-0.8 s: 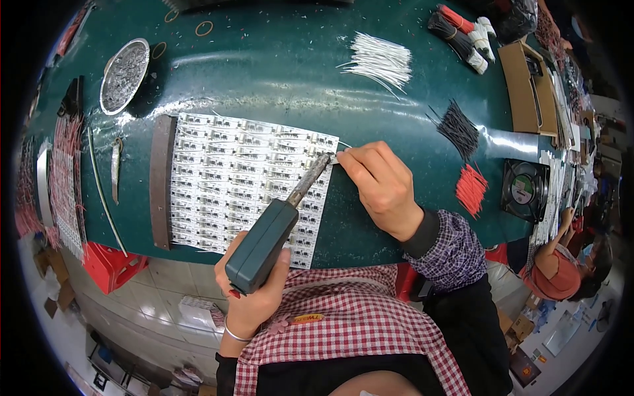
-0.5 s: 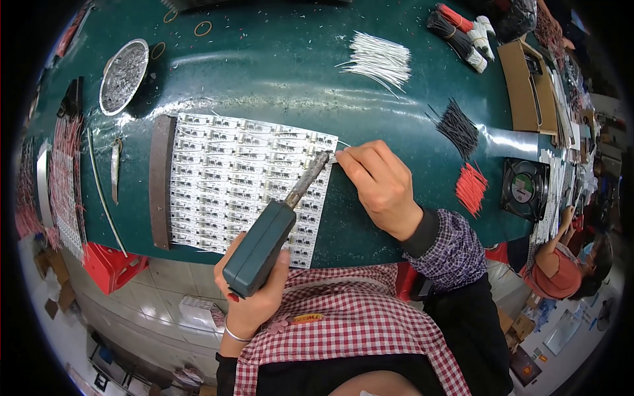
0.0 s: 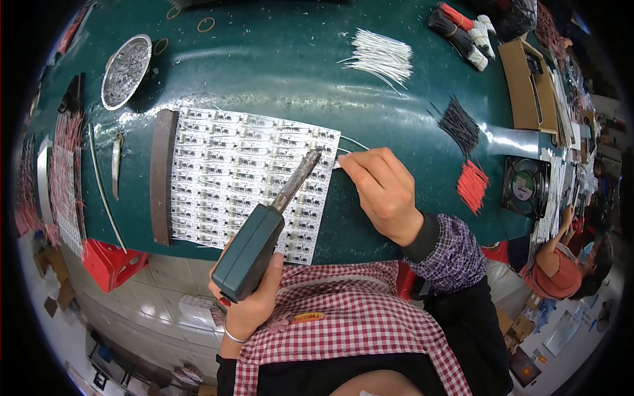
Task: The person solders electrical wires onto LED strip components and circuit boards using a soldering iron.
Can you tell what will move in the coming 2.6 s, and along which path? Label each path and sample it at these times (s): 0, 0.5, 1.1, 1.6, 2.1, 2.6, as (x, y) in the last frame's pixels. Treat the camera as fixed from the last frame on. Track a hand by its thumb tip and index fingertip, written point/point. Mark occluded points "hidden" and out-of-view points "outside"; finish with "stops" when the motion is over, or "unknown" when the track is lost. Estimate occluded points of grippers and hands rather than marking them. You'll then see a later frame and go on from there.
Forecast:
left hand: (276, 259)/(261, 240) (279, 259)/(270, 245) (275, 264)/(265, 251) (278, 262)/(266, 247) (281, 258)/(275, 248) (276, 264)/(263, 253)

